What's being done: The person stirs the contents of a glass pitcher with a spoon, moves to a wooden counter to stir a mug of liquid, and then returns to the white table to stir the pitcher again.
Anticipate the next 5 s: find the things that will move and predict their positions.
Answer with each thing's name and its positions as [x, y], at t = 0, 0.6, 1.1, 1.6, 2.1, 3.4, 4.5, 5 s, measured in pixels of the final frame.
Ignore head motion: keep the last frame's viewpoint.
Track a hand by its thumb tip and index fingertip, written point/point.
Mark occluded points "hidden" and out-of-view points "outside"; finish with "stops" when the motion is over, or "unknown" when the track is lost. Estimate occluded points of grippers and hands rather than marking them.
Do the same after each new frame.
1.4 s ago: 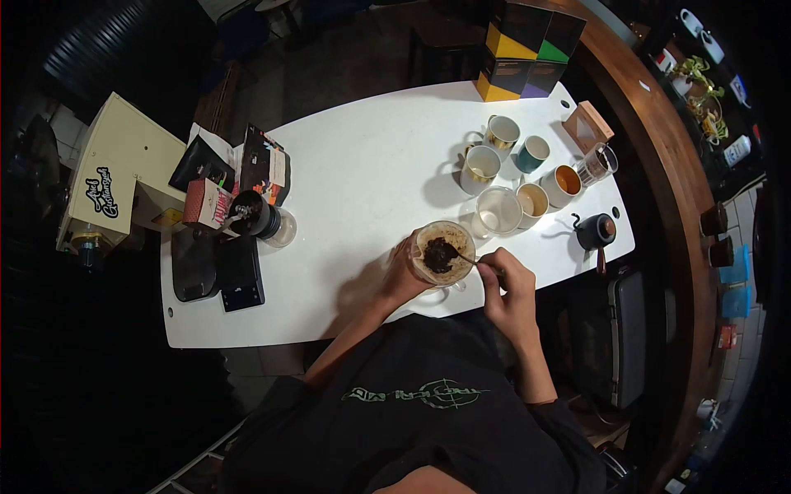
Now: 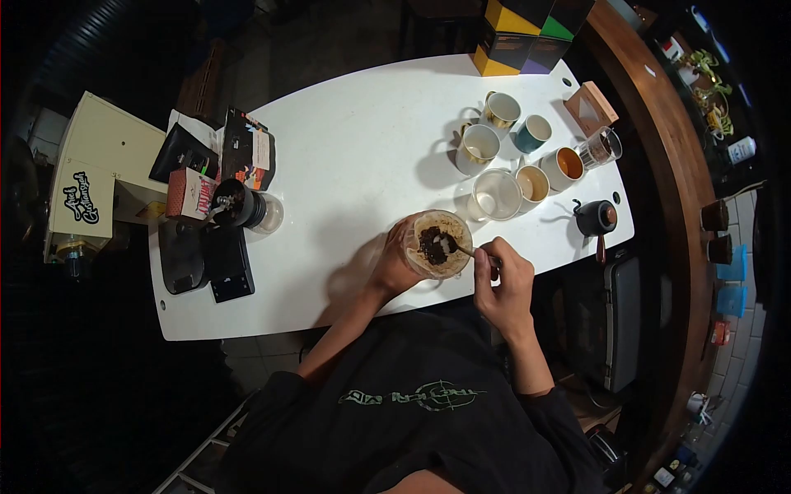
black gooseneck kettle: [596, 217] [596, 217] [596, 217] [596, 217] [596, 217] [608, 210] [504, 150] [482, 153]
left hand: [446, 272]/[433, 222] [446, 265]/[430, 219] [441, 268]/[408, 220] [441, 267]/[402, 225] [369, 286]/[368, 291] [402, 305]/[406, 302] [440, 279]/[402, 252] [440, 283]/[408, 259]
right hand: [475, 253]/[481, 259] [472, 247]/[478, 251] [482, 249]/[495, 248] [568, 216]/[557, 228] [639, 230]/[633, 230] [618, 233]/[608, 250] [532, 179]/[533, 209] [516, 179]/[512, 205]

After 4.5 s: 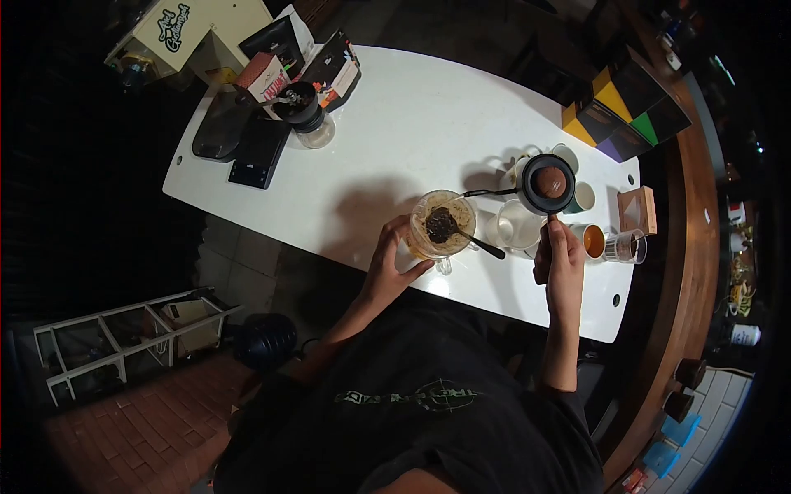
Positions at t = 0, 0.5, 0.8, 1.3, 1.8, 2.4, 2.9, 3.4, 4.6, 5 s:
black gooseneck kettle: [546, 184] [528, 176] [523, 181] [537, 199] [555, 198] [548, 177] [523, 158] [530, 162] [520, 170] [540, 180]
left hand: [432, 262]/[414, 220] [431, 266]/[417, 228] [433, 267]/[418, 228] [433, 263]/[416, 220] [435, 259]/[422, 214] [430, 259]/[407, 209] [424, 266]/[401, 220] [426, 267]/[404, 223] [417, 265]/[395, 226] [421, 267]/[398, 230]
right hand: [556, 219]/[544, 244] [544, 210]/[528, 231] [540, 212]/[528, 236] [553, 232]/[543, 254] [566, 232]/[550, 242] [559, 210]/[545, 224] [539, 191]/[526, 203] [545, 195]/[533, 209] [536, 204]/[526, 209] [559, 208]/[548, 232]

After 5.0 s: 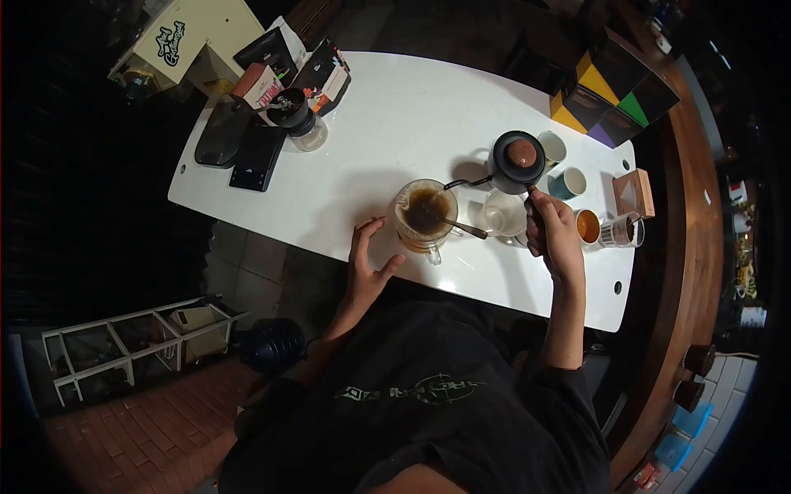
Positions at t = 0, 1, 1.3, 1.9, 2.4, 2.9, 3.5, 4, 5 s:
black gooseneck kettle: [517, 161] [613, 295] [595, 287] [585, 277] [581, 274] stops
left hand: [407, 255]/[384, 221] [441, 286]/[441, 290] [446, 284]/[439, 283] [410, 269]/[413, 280] [388, 242]/[391, 249] [372, 221]/[366, 204] [431, 252]/[406, 195] [425, 249]/[416, 202] [426, 245]/[418, 199]
right hand: [537, 187]/[529, 212] [613, 320]/[600, 332] [595, 310]/[583, 320] [587, 297]/[576, 309] [583, 295]/[572, 305] [607, 295]/[590, 308] [474, 221]/[477, 239] [473, 219]/[469, 244] [473, 210]/[479, 228]

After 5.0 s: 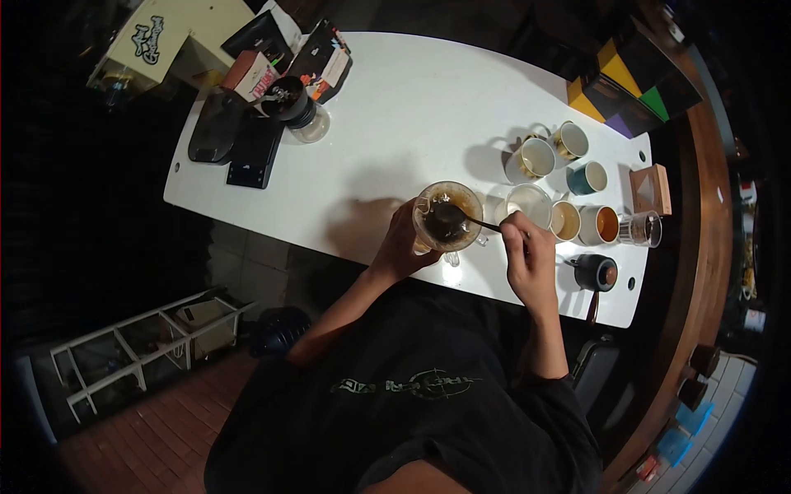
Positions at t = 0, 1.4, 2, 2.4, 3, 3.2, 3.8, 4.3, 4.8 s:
right hand: [502, 221]/[506, 239] [485, 231]/[491, 230] [495, 211]/[497, 229] [513, 200]/[508, 229] [474, 242]/[483, 239] [474, 236]/[483, 235] [484, 220]/[491, 226] [509, 190]/[506, 220] [501, 218]/[507, 223]

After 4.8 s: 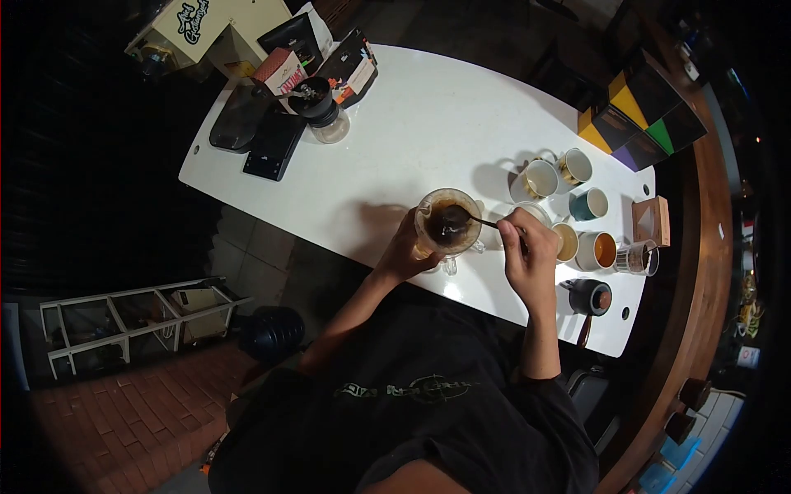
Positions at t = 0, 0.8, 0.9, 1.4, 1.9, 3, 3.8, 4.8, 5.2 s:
metal spoon: [482, 221] [468, 225] [468, 226] [468, 234] [472, 230] [459, 242] [471, 236] [459, 246] [460, 252]
right hand: [498, 222]/[504, 229] [473, 234]/[479, 230] [473, 235]/[480, 230] [472, 241]/[482, 238] [472, 233]/[476, 234] [463, 248]/[472, 245] [474, 241]/[488, 241] [463, 252]/[472, 250] [466, 266]/[480, 268]

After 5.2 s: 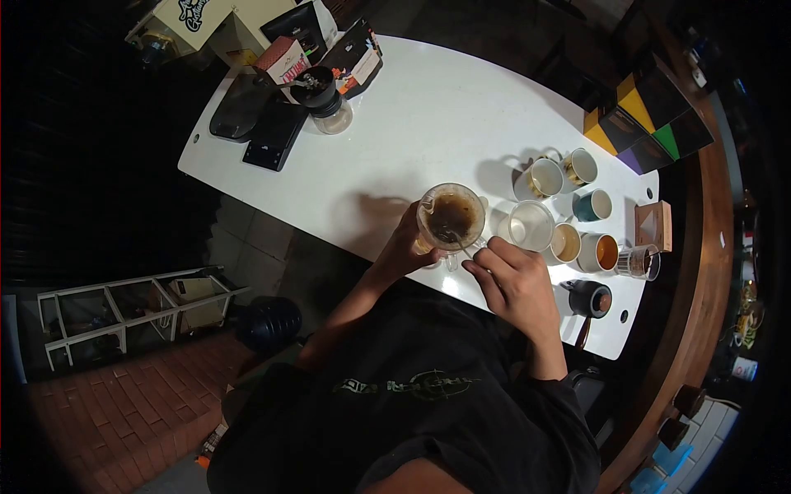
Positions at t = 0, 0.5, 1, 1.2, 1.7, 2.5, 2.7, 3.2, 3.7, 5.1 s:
metal spoon: [463, 251] [460, 239] [470, 229] [464, 224] [472, 238] [458, 232] [462, 230] [468, 227] [453, 233] [448, 228]
right hand: [469, 266]/[483, 268] [462, 248]/[473, 242] [471, 238]/[482, 235] [466, 236]/[476, 236] [474, 246]/[483, 245] [456, 242]/[469, 236] [461, 237]/[472, 234] [469, 239]/[475, 230] [451, 244]/[459, 239] [452, 246]/[459, 234]

